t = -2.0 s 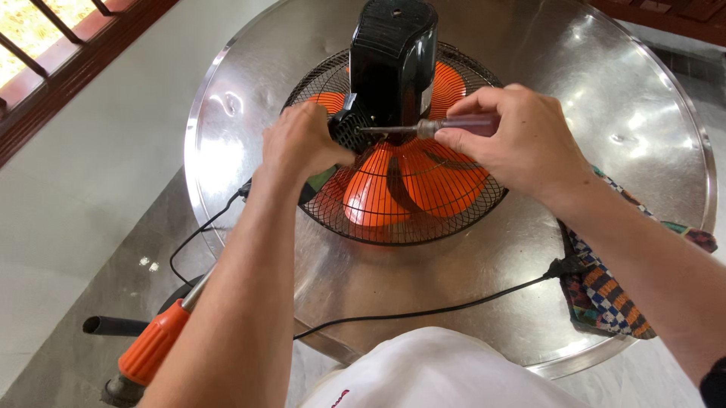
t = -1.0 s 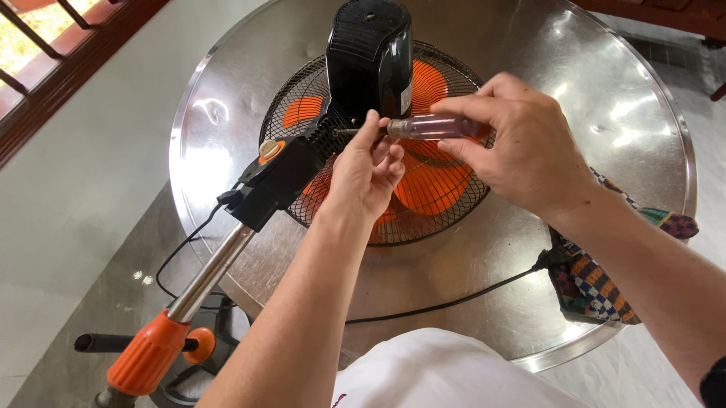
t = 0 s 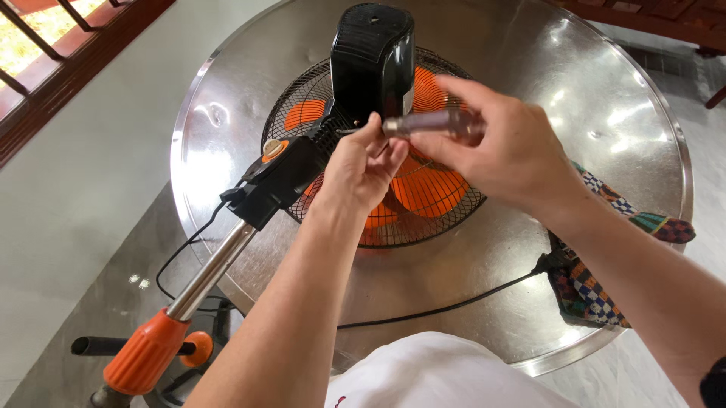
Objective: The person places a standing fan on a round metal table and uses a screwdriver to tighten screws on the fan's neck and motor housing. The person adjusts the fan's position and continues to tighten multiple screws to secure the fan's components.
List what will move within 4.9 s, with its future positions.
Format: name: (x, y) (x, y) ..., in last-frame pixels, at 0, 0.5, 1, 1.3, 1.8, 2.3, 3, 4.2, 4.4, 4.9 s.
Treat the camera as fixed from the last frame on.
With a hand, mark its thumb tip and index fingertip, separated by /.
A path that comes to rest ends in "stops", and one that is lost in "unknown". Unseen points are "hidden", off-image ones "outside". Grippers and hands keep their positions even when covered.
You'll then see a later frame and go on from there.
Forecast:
screwdriver with translucent purple handle: (413, 125) (409, 140) (400, 130) (404, 137) (404, 137) (406, 138) (407, 129) (420, 139) (423, 137) (427, 135)
left hand: (377, 112)/(386, 125) (379, 133)/(384, 136) (375, 125)/(383, 132) (376, 127)/(380, 136) (368, 125)/(374, 132) (362, 124)/(367, 128) (355, 124)/(360, 128) (337, 140)/(347, 136) (344, 134)/(354, 134) (350, 125)/(357, 129)
right hand: (425, 123)/(430, 102) (432, 135)/(444, 150) (403, 127)/(407, 109) (418, 128)/(423, 129) (402, 144)/(414, 115) (430, 128)/(447, 132) (425, 139)/(430, 105) (453, 153)/(473, 132) (458, 151)/(474, 129) (457, 149)/(466, 110)

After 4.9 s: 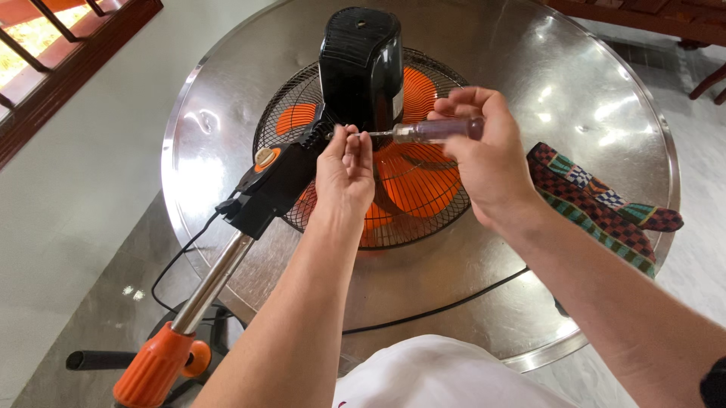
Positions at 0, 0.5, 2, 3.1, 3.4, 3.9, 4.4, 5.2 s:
screwdriver with translucent purple handle: (415, 133) (403, 122) (399, 132) (401, 129) (397, 135) (398, 143) (398, 136) (406, 141)
left hand: (340, 127)/(346, 131) (337, 125)/(345, 131) (354, 125)/(357, 124) (349, 124)/(352, 128) (348, 124)/(347, 126) (347, 125)/(347, 125) (317, 122)/(346, 126) (362, 123)/(368, 125)
right hand: (446, 145)/(452, 107) (416, 120)/(416, 102) (408, 132)/(426, 130) (411, 131)/(413, 123) (413, 115)/(428, 134) (417, 135)/(433, 119) (425, 146)/(414, 165) (426, 122)/(444, 91)

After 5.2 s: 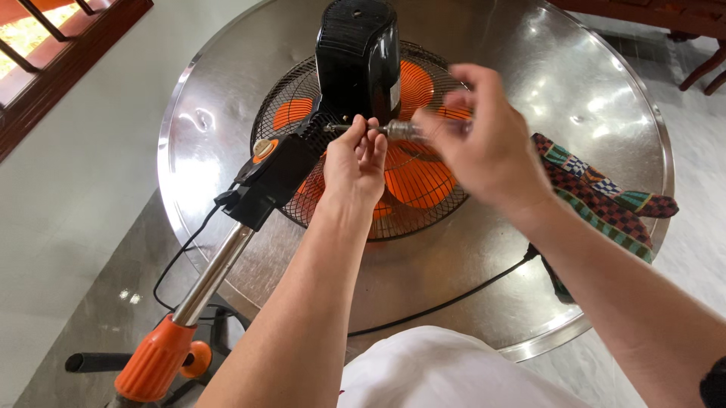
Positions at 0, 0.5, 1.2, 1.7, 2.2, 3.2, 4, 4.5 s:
left hand: (357, 115)/(364, 118) (354, 109)/(358, 115) (357, 117)/(361, 118) (359, 107)/(365, 118) (356, 109)/(364, 113) (351, 115)/(357, 111) (324, 121)/(344, 126) (318, 119)/(341, 125)
right hand: (421, 111)/(438, 79) (396, 123)/(408, 103) (408, 120)/(430, 53) (408, 143)/(404, 124) (424, 138)/(415, 117) (422, 124)/(437, 134) (405, 135)/(405, 152) (417, 150)/(442, 129)

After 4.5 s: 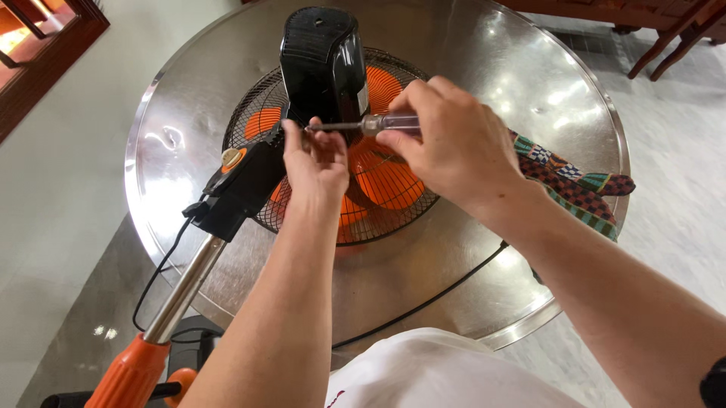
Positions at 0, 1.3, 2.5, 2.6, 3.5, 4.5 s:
screwdriver with translucent purple handle: (375, 125) (411, 135) (419, 139) stops
black standing fan with orange blades: (295, 145) (321, 135) (325, 132) (326, 132) (333, 127) (330, 126)
left hand: (285, 123)/(309, 127) (293, 125)/(311, 122) (302, 123)/(319, 128) (299, 121)/(317, 116) (317, 115)/(330, 132) (313, 127)/(312, 139)
right hand: (382, 140)/(403, 117) (432, 133)/(428, 153) (447, 135)/(441, 160) stops

